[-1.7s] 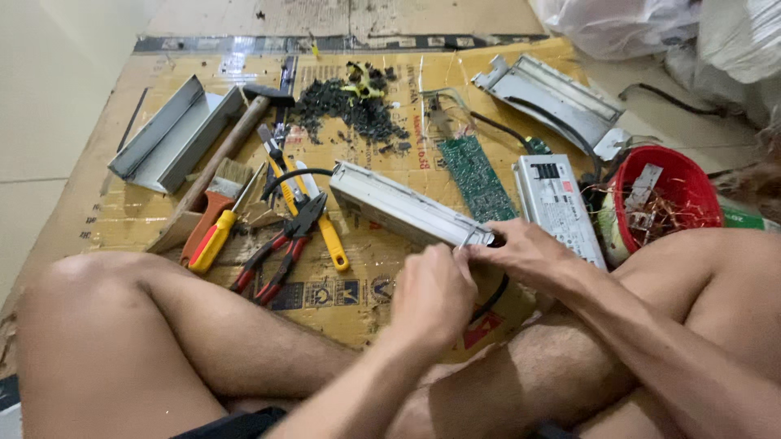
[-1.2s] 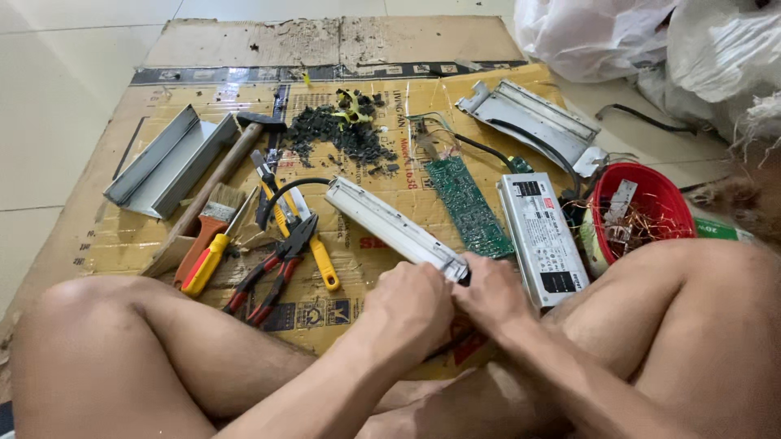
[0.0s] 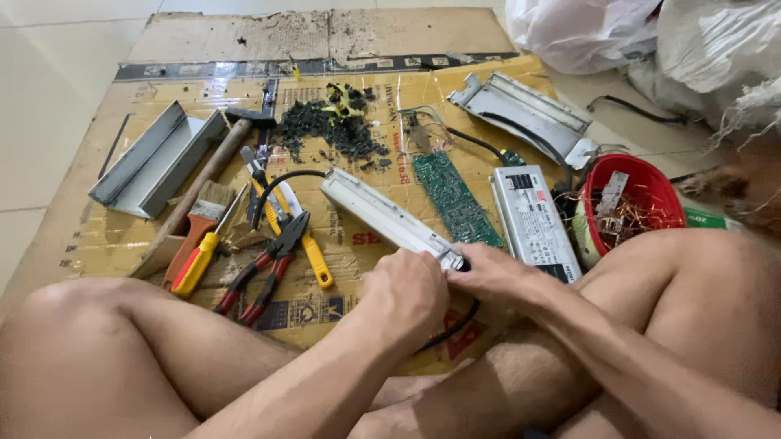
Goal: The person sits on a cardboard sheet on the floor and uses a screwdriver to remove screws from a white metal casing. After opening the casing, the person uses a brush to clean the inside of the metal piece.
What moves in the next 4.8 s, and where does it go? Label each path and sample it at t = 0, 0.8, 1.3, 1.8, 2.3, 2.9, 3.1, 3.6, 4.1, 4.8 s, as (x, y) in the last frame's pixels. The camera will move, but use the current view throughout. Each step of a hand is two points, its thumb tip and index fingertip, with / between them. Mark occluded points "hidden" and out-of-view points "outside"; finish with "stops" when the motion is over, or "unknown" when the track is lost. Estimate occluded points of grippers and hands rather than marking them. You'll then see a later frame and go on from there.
white metal power supply casing with black cables: (393, 221) (369, 247) (372, 250) (372, 245) (381, 235) (390, 224) (392, 223) (385, 220) (388, 245) (379, 266)
screwdriver with steel shaft and dark handle: (432, 263) (388, 322) (392, 319) (389, 311) (386, 303) (410, 272) (406, 261) (358, 249) (319, 254) hidden
left hand: (441, 274)/(421, 291) (384, 353)/(387, 348) (385, 340)/(383, 345) (432, 334)/(399, 321) (392, 310)/(378, 324) (415, 277)/(413, 287) (400, 255)/(404, 268) (367, 256)/(370, 264) (313, 257)/(324, 254) (319, 265)/(320, 283)
right hand: (432, 284)/(441, 270) (423, 307)/(435, 270) (409, 325)/(441, 254) (413, 317)/(442, 259) (434, 276)/(433, 263) (440, 260)/(445, 270) (428, 260)/(442, 268) (400, 254)/(429, 237) (429, 289)/(433, 251) (359, 285)/(376, 247)

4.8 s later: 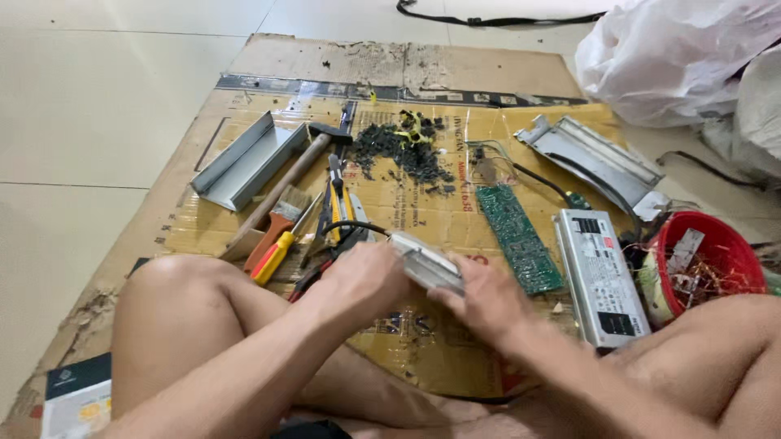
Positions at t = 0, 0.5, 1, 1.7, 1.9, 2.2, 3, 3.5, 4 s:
white metal power supply casing with black cables: (449, 283) (457, 297) (471, 300) (452, 285) (454, 252) (457, 256) (464, 247) (466, 242) (460, 241)
screwdriver with steel shaft and dark handle: hidden hidden hidden (385, 275) (377, 272) (379, 268) (392, 239) (404, 231) (395, 239)
left hand: (410, 272)/(403, 290) (387, 295)/(379, 290) (443, 280)/(417, 286) (385, 271)/(374, 298) (383, 270)/(377, 291) (388, 263)/(383, 290) (395, 247)/(397, 277) (410, 236)/(409, 257) (400, 238)/(394, 268)
right hand: (429, 298)/(447, 264) (449, 302)/(446, 264) (443, 301)/(446, 276) (431, 296)/(449, 246) (443, 270)/(446, 218) (439, 261)/(436, 225) (428, 236)/(441, 223) (440, 224)/(453, 233) (430, 223)/(455, 242)

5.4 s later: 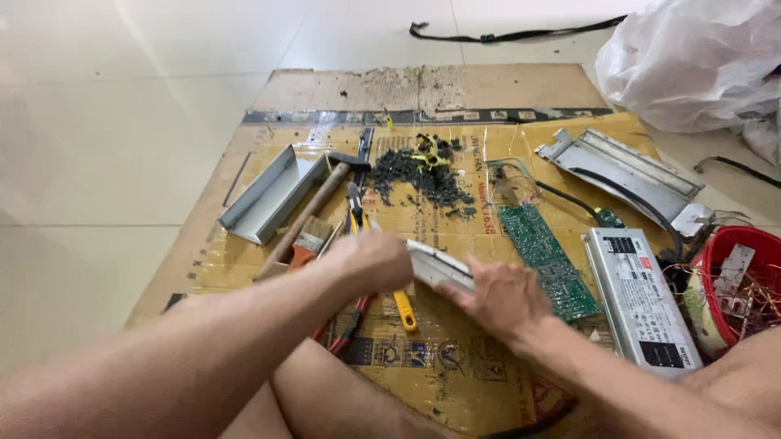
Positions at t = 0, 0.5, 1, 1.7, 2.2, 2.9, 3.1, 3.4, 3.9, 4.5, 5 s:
white metal power supply casing with black cables: (464, 288) (473, 296) (488, 282) (497, 273) (480, 301) (477, 309) (481, 309) (475, 301) (473, 301) (468, 268) (477, 296)
screwdriver with steel shaft and dark handle: hidden (384, 300) (406, 261) (396, 268) (389, 273) (387, 279) (386, 281) (385, 284) (385, 280) (298, 282) (303, 274)
left hand: (401, 267)/(389, 283) (390, 294)/(381, 337) (403, 266)/(396, 292) (431, 226)/(417, 236) (378, 288)/(369, 303) (389, 289)/(385, 275) (401, 280)/(390, 271) (402, 287)/(373, 312) (398, 275)/(374, 317) (294, 252)/(307, 279) (303, 251)/(315, 278)
right hand: (436, 285)/(467, 269) (439, 313)/(470, 282) (466, 262)/(486, 289) (470, 275)/(487, 248) (444, 322)/(474, 276) (434, 323)/(458, 280) (452, 312)/(456, 281) (455, 317)/(469, 286) (458, 305)/(468, 285) (474, 302)/(469, 249) (463, 292)/(447, 257)

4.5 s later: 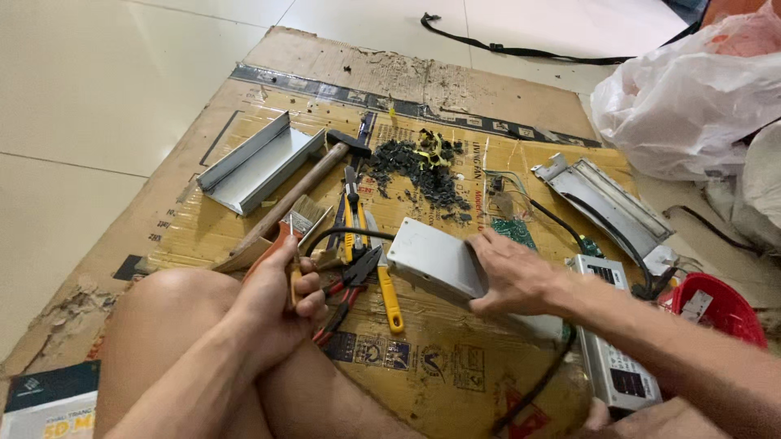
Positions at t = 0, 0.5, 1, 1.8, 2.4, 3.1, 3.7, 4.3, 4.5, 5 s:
white metal power supply casing with black cables: (469, 276) (476, 306) (476, 308) (467, 308) (498, 289) (503, 280) (501, 295) (496, 309) (493, 292) (498, 279)
screwdriver with steel shaft and dark handle: (294, 266) (299, 257) (299, 264) (347, 276) (433, 261) (446, 243) (433, 267) (417, 294) (428, 266) (438, 251)
left hand: (293, 232)/(306, 265) (301, 232)/(313, 264) (300, 244)/(322, 271) (354, 274)/(363, 309) (449, 263)/(428, 286) (451, 249)/(435, 282) (442, 265)/(428, 258) (419, 294)/(404, 331) (437, 277)/(415, 303) (445, 256)/(423, 280)
right hand: (471, 310)/(471, 256) (464, 299)/(448, 261) (447, 284)/(524, 266) (454, 329)/(470, 280) (482, 283)/(491, 275) (478, 276)/(498, 275) (459, 288)/(489, 266) (475, 299)/(483, 300) (495, 281)/(488, 280) (474, 292)/(497, 262)

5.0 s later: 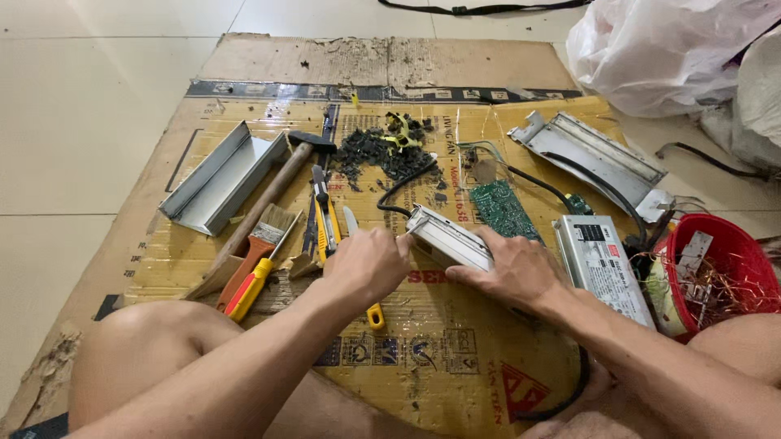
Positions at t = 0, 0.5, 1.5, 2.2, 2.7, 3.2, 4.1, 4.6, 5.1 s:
white metal power supply casing with black cables: (473, 256) (475, 253) (468, 297) (470, 292) (476, 290) (471, 296) (497, 273) (497, 272) (489, 264)
screwdriver with steel shaft and dark handle: (403, 239) (416, 228) (377, 278) hidden hidden (396, 311) (522, 320) (512, 318) (508, 315)
left hand: (408, 243)/(394, 271) (421, 243)/(402, 268) (366, 290)/(360, 311) (389, 288)/(375, 283) (391, 278)/(381, 275) (412, 308)/(390, 335) (526, 321)/(500, 354) (518, 323)/(490, 346) (514, 317)/(499, 345)
right hand: (449, 274)/(471, 238) (465, 275)/(474, 243) (453, 305)/(443, 266) (439, 309)/(445, 264) (439, 309)/(453, 263) (507, 346)/(501, 280) (531, 281)/(523, 276) (535, 280)/(522, 276) (532, 278)/(525, 286)

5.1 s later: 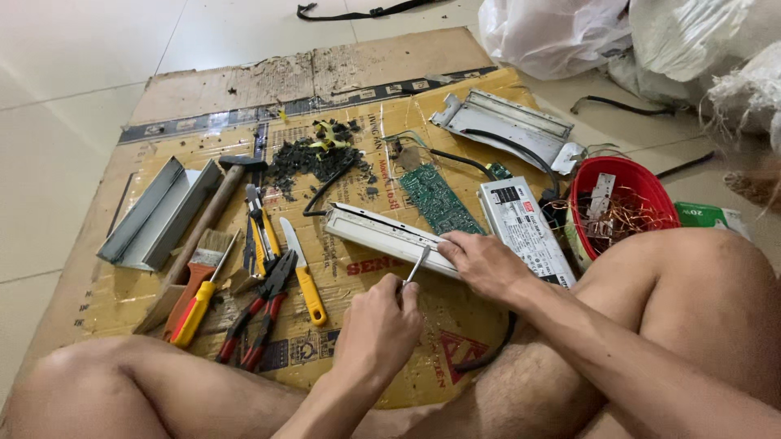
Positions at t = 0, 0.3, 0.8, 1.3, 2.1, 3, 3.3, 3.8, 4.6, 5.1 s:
white metal power supply casing with black cables: (405, 241) (402, 243) (399, 251) (404, 239) (389, 266) (384, 258) (365, 242) (366, 223) (376, 225) (364, 228)
screwdriver with steel shaft and dark handle: (408, 282) (404, 276) (411, 282) hidden hidden hidden (377, 256) (383, 227) (390, 237) (387, 245)
left hand: (411, 282)/(406, 311) (405, 276)/(399, 300) (414, 279)/(409, 309) (428, 257)/(420, 270) (447, 337)/(442, 286) (379, 297)/(361, 307) (379, 261)/(370, 296) (392, 236)/(372, 262) (396, 256)/(394, 274) (382, 247)/(396, 268)
right hand: (441, 246)/(443, 255) (438, 249)/(437, 246) (441, 272)/(457, 248) (440, 265)/(462, 272) (446, 308)/(450, 267) (424, 299)/(439, 283) (415, 260)/(413, 261) (424, 236)/(418, 248) (430, 233)/(438, 258) (424, 234)/(417, 245)

